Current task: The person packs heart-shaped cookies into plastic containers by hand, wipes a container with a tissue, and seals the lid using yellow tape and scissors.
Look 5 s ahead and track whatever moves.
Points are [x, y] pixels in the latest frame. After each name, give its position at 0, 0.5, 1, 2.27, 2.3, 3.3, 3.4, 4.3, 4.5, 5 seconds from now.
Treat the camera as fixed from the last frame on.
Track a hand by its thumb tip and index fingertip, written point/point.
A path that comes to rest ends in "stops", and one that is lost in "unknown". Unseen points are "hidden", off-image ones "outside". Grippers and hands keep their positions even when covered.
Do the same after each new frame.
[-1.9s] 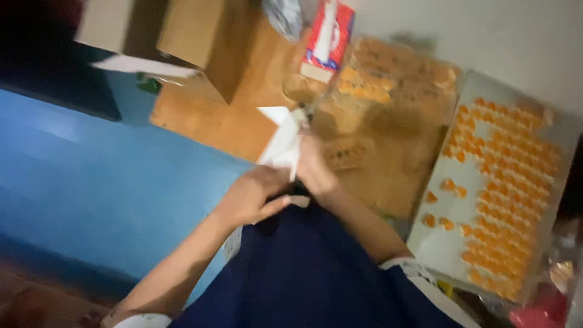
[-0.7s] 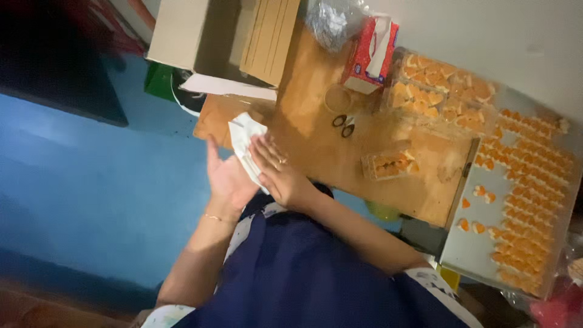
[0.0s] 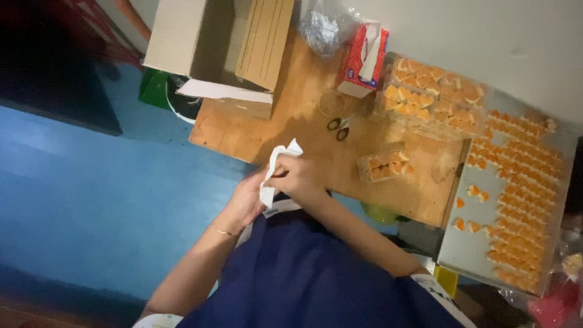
white tissue: [275, 171] [276, 176] [270, 160] hidden hidden hidden hidden hidden hidden hidden
yellow tape roll: [332, 103] [332, 103] [332, 103] [332, 103] [332, 103] [323, 142] [338, 149] [371, 218] [367, 235] [370, 271]
left hand: [274, 170]/[286, 167] [261, 184]/[275, 177] [266, 172]/[274, 175] [184, 70]/[177, 73] [177, 74]/[174, 76] [315, 172]/[327, 154] [333, 177]/[351, 162] [377, 250]/[387, 239] [365, 258]/[372, 248] [368, 290]/[382, 288]
right hand: [267, 185]/[274, 179] [281, 180]/[262, 171] [271, 163]/[265, 158] [362, 157]/[360, 157] [363, 156]/[361, 153] [337, 171]/[333, 169] [351, 184]/[348, 183] [416, 251]/[422, 248] [421, 263]/[424, 260] [409, 284]/[404, 279]

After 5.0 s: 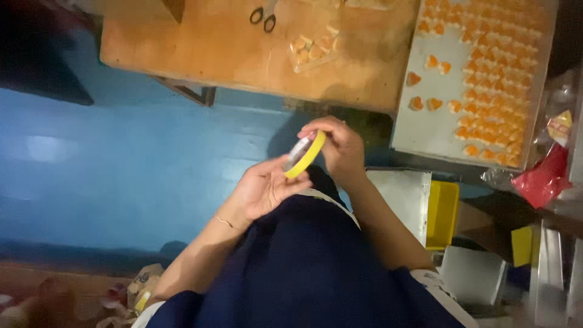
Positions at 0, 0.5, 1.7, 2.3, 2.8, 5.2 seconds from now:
yellow tape roll: [304, 154] [315, 179] [224, 185] [345, 98] [351, 59] hidden
left hand: [281, 158]/[299, 155] [287, 185]/[304, 172] [216, 190]/[215, 194] [306, 101]/[303, 105] [325, 69]/[324, 72] unknown
right hand: [314, 135]/[307, 131] [323, 160]/[313, 148] [237, 205]/[246, 201] [335, 113]/[338, 97] [342, 70]/[342, 61] [379, 88]/[382, 93]

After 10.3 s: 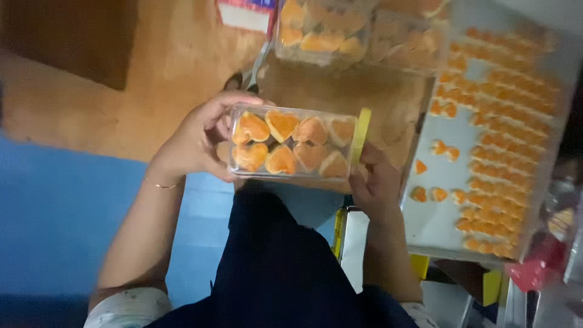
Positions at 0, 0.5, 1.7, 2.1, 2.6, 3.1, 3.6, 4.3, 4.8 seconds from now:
yellow tape roll: [362, 137] [476, 215] outside outside outside hidden [509, 191] hidden [437, 166]
clear plastic container of heart cookies: [291, 143] [322, 85] [258, 109] [283, 133] [219, 106] hidden hidden hidden [189, 123]
left hand: [246, 191]/[260, 101] [190, 64]/[223, 23] unknown
right hand: [353, 174]/[354, 147] [409, 280]/[379, 230] outside [577, 215]/outside [520, 146]/outside [530, 248]/outside [347, 288]/[351, 239] unknown

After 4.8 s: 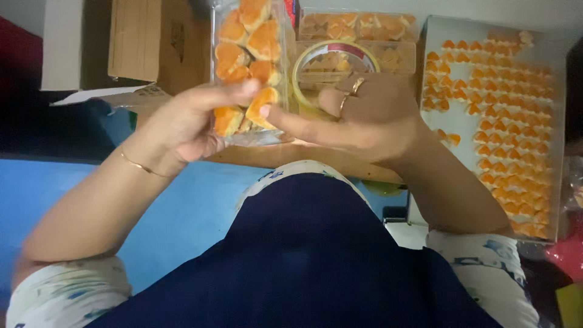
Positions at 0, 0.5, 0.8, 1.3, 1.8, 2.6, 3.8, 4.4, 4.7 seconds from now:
yellow tape roll: [334, 77] [381, 83] [384, 57] [380, 77] [384, 56] [383, 67] [355, 64] [358, 75] [347, 70]
clear plastic container of heart cookies: [251, 68] [216, 58] [212, 59] [210, 59] [221, 63] [224, 62] [252, 87] [261, 154] [264, 158]
left hand: [258, 91]/[286, 87] [224, 69]/[239, 54] [217, 65]/[234, 50] [215, 52]/[236, 49] [229, 69]/[248, 49] [227, 66]/[245, 55] [245, 115]/[269, 98] [236, 191]/[277, 153] [237, 192]/[283, 150]
right hand: [317, 112]/[280, 115] [318, 127]/[368, 105] [323, 122]/[353, 67] [320, 121]/[387, 143] [323, 87]/[374, 91] [319, 118]/[376, 104] [295, 104]/[374, 98] [335, 135]/[396, 116] [317, 125]/[397, 115]

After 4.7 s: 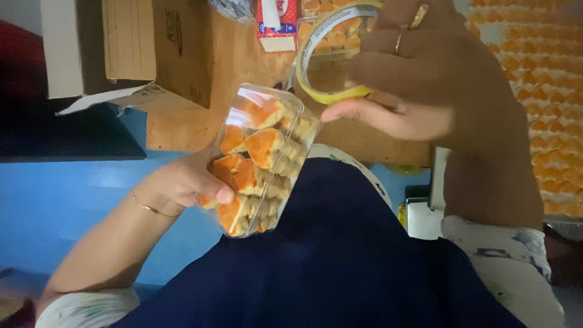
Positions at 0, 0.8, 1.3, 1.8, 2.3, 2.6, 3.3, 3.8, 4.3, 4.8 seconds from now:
yellow tape roll: [344, 53] [333, 50] [312, 60] [255, 48] [258, 59] [272, 66] [361, 98] [371, 98] [371, 98] [384, 102]
clear plastic container of heart cookies: [259, 159] [263, 167] [283, 128] [267, 103] [269, 115] [272, 125] [327, 113] [331, 106] stops
left hand: [230, 201]/[281, 147] [233, 213]/[281, 166] [267, 156]/[295, 146] [290, 120]/[284, 101] [290, 144]/[281, 117] [294, 147]/[284, 124] [344, 121]/[329, 105] [339, 117]/[340, 113] [340, 116]/[341, 108] [342, 111]/[341, 114]
right hand: [314, 120]/[404, 104] [311, 98]/[390, 92] [318, 45]/[324, 12] [289, 151]/[306, 110] [290, 166]/[308, 121] [295, 178]/[312, 132] [315, 139]/[317, 128] [315, 132]/[326, 130] [365, 136]/[383, 122] [372, 118]/[372, 113]

